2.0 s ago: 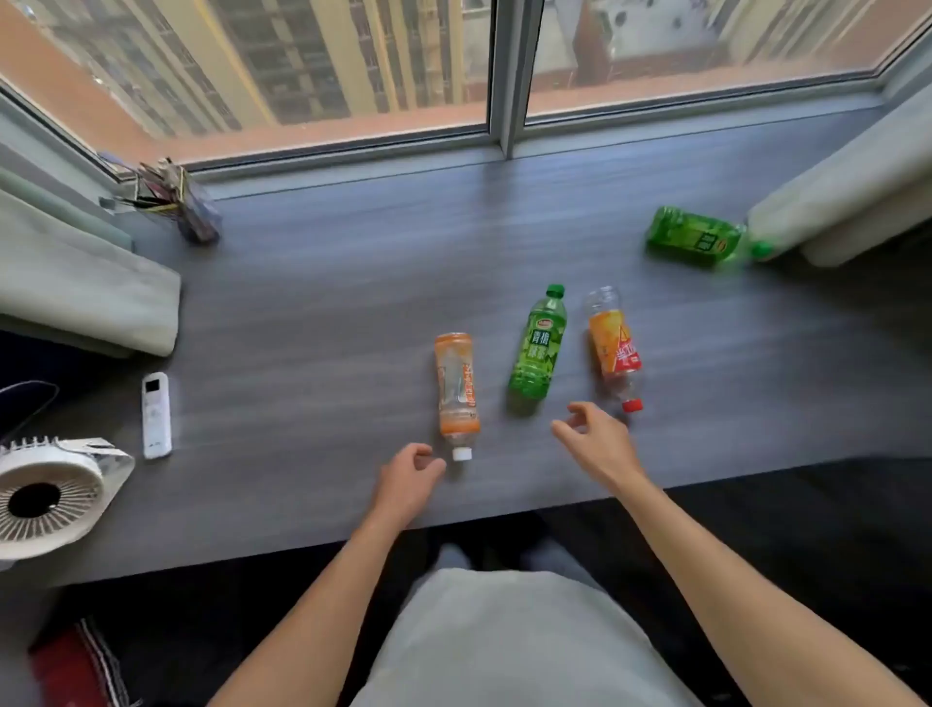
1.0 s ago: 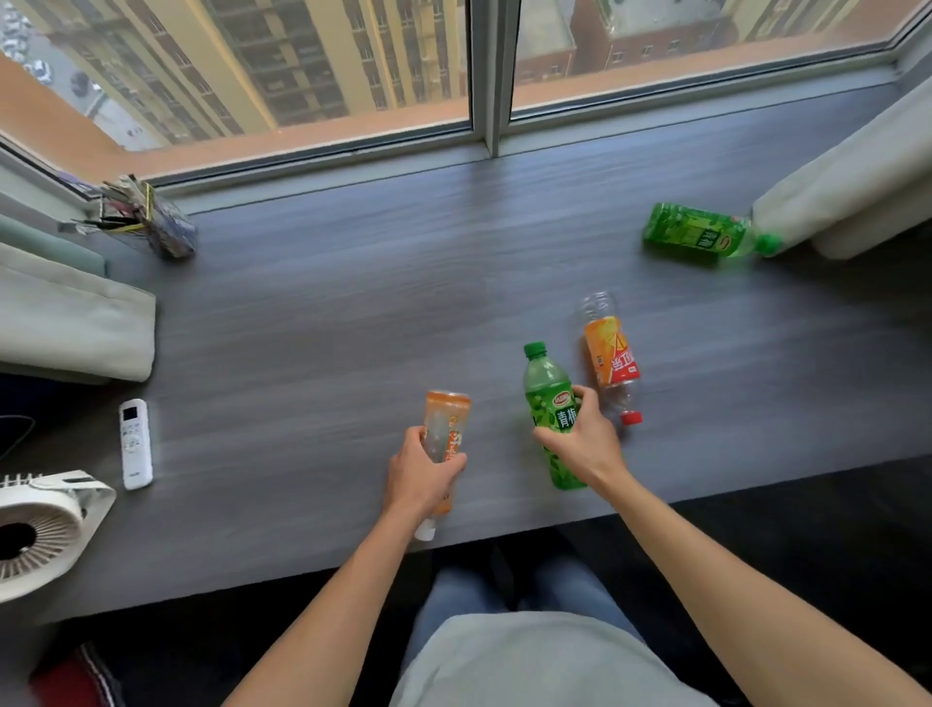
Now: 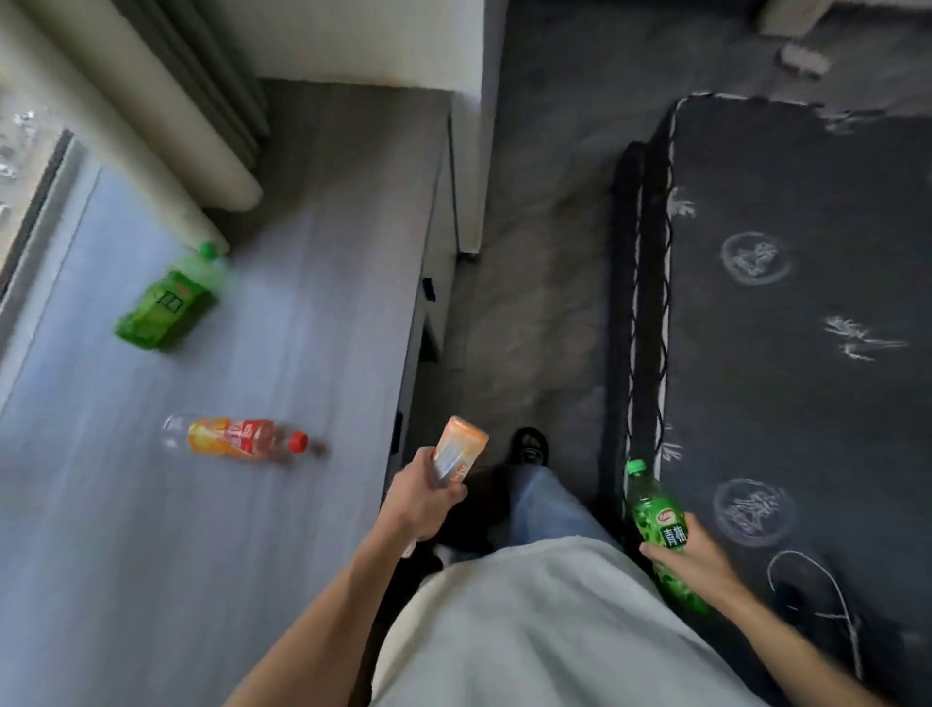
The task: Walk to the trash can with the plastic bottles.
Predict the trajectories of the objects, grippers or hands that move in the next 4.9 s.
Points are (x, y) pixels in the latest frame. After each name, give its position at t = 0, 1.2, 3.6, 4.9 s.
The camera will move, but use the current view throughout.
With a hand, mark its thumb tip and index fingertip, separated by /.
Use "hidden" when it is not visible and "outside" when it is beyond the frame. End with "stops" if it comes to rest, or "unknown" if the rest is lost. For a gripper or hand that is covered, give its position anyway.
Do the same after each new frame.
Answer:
orange-label bottle with white cap: (441, 478) (528, 153) outside outside
green bottle with green cap: (666, 538) (712, 259) outside outside
left hand: (462, 490)/(444, 462) (544, 163)/(522, 161) outside outside
right hand: (640, 554)/(664, 534) (692, 259)/(706, 259) outside outside

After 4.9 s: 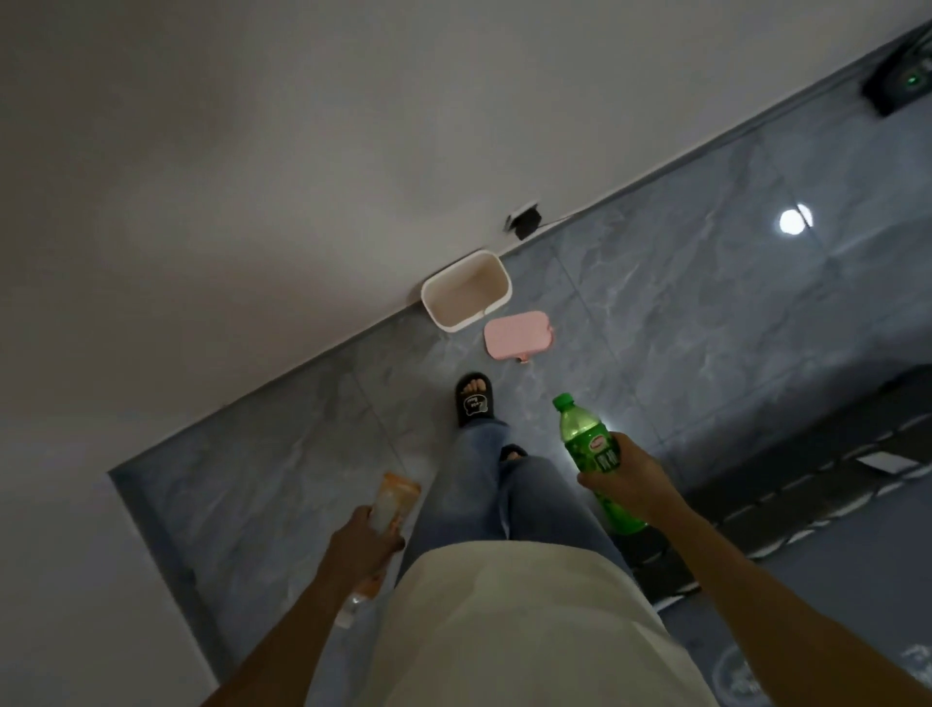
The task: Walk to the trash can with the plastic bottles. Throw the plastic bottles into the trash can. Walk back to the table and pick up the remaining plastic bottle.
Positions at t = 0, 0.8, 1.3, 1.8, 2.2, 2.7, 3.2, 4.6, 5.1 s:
orange-label bottle with white cap: (377, 542) (447, 325) (443, 303) (456, 294) (472, 289) (474, 297) (468, 291) hidden hidden
green bottle with green cap: (599, 464) (502, 306) (465, 309) (471, 306) (468, 300) (464, 292) (464, 292) (464, 292) hidden
left hand: (400, 539)/(376, 519) (459, 328)/(445, 326) (453, 306)/(440, 301) (466, 299)/(452, 289) (481, 297)/(470, 279) (482, 303)/(472, 292) (446, 372)/(444, 369) (530, 699)/(541, 686) outside
right hand: (579, 480)/(599, 448) (501, 319)/(503, 292) (464, 307)/(454, 287) (475, 302)/(472, 297) (498, 311)/(483, 304) (500, 312)/(484, 305) (545, 358)/(538, 354) (401, 514)/(401, 507) (335, 518)/(338, 506)

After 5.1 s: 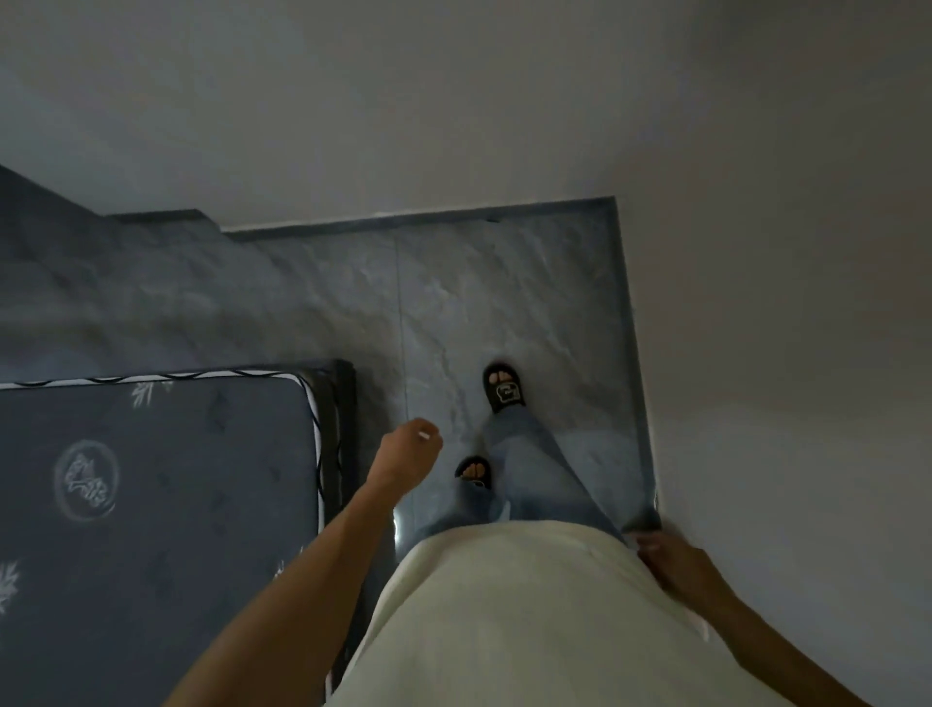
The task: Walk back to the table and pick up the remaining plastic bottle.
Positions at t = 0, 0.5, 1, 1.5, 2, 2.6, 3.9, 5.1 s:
left hand: (437, 437)/(438, 435) (372, 435)/(377, 442) (280, 404)/(290, 409) (120, 257)/(134, 262) (108, 319)/(127, 323) outside outside outside
right hand: (646, 553)/(641, 542) (533, 295)/(536, 308) (366, 222)/(370, 229) (317, 145)/(326, 156) (34, 113)/(47, 124) outside outside outside

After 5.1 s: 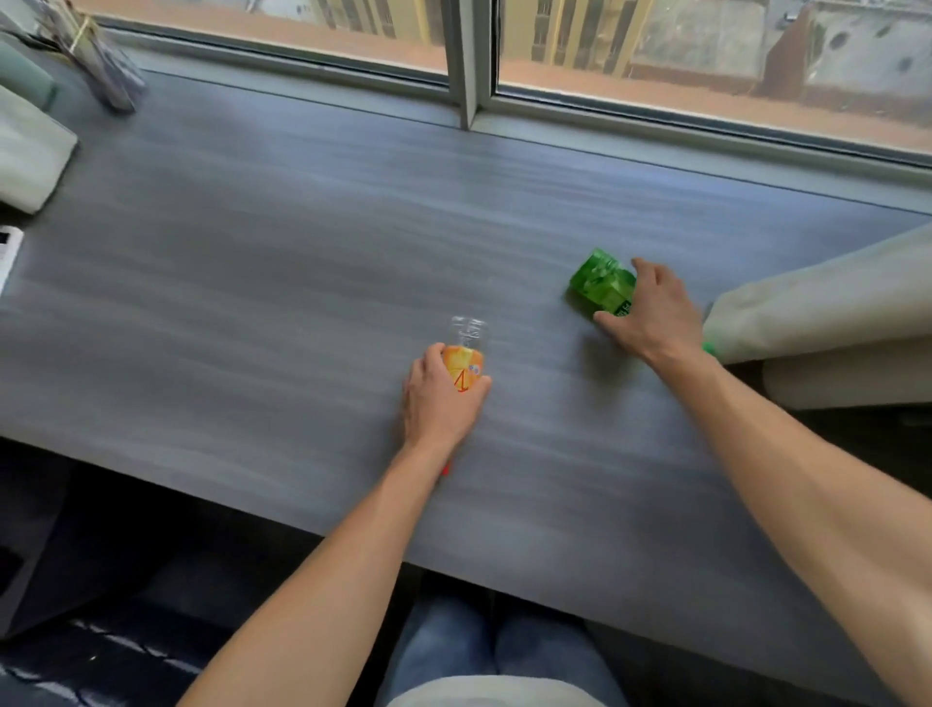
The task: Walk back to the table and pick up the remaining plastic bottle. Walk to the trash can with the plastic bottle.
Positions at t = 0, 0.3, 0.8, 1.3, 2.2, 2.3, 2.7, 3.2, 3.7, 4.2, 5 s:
clear bottle with yellow-red label and red cap: (459, 386) (464, 388) (437, 497) (435, 548) outside (633, 706) outside outside outside outside outside
wide green bottle with green cap: (629, 300) (628, 309) (646, 524) outside outside outside outside outside outside outside outside
left hand: (484, 378)/(442, 349) (484, 395)/(446, 365) (454, 530)/(439, 485) (441, 593)/(447, 549) outside outside outside outside outside outside outside
right hand: (599, 317)/(636, 268) (598, 327)/(634, 291) (605, 531)/(646, 499) outside outside outside outside outside outside outside outside

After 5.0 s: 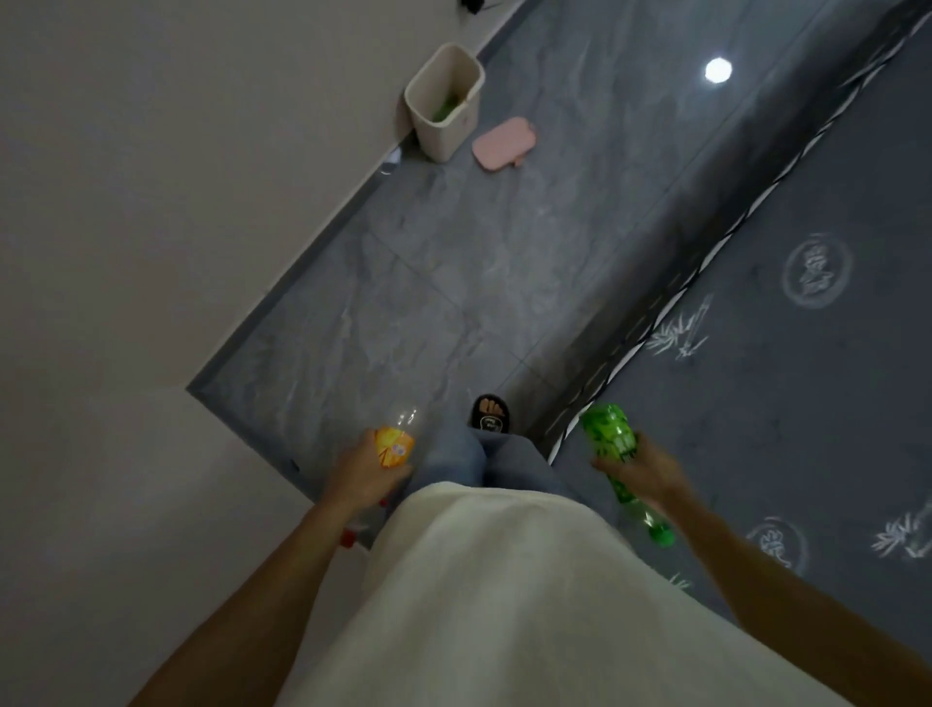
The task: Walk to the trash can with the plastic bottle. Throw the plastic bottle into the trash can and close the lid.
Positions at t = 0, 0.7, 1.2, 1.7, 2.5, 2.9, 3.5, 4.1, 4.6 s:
clear bottle with yellow-red label and red cap: (383, 466) (388, 254) (462, 132) (437, 195) (458, 74) (441, 103) (434, 115) (439, 85) (450, 103)
wide green bottle with green cap: (628, 469) (628, 285) (699, 215) (626, 14) (594, 12) (481, 46) (441, 111) (437, 113) (434, 114)
left hand: (410, 467)/(387, 448) (414, 244)/(397, 231) (487, 110)/(462, 100) (465, 161)/(430, 165) (473, 35)/(450, 51) (450, 73)/(434, 86) (442, 95)/(428, 97) (456, 74)/(433, 68) (460, 97)/(446, 86)
right hand: (590, 461)/(622, 448) (596, 263)/(630, 267) (669, 200)/(691, 212) outside (567, 6)/(582, 2) (470, 49)/(469, 37) (444, 114)/(427, 104) (468, 97)/(464, 99) (473, 108)/(466, 103)

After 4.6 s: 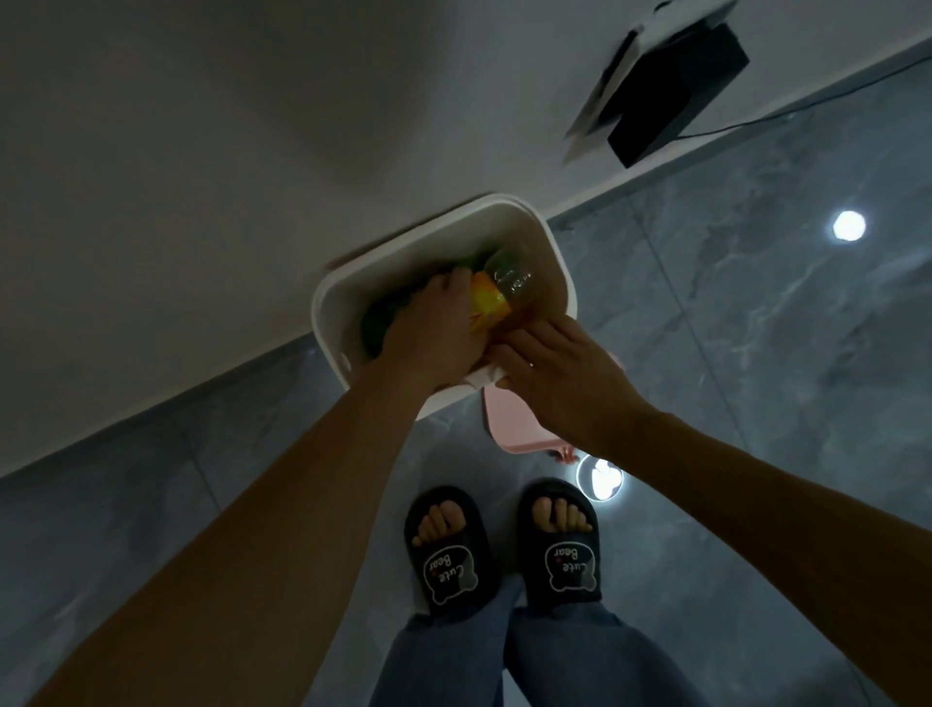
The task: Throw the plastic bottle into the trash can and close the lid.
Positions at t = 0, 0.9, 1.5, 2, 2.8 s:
clear bottle with yellow-red label and red cap: (466, 309) (462, 332) (462, 332) (462, 332) hidden
pink trash can lid: (539, 415) (560, 398) (560, 447) (532, 528) (444, 300)
left hand: (491, 325)/(469, 274) (547, 462)/(553, 443) (535, 514)/(548, 490) (509, 559)/(541, 485) (457, 411)/(469, 326)
right hand: (508, 382)/(498, 358) (602, 476)/(592, 434) (626, 493)/(610, 472) (565, 576)/(550, 530) (487, 375)/(479, 390)

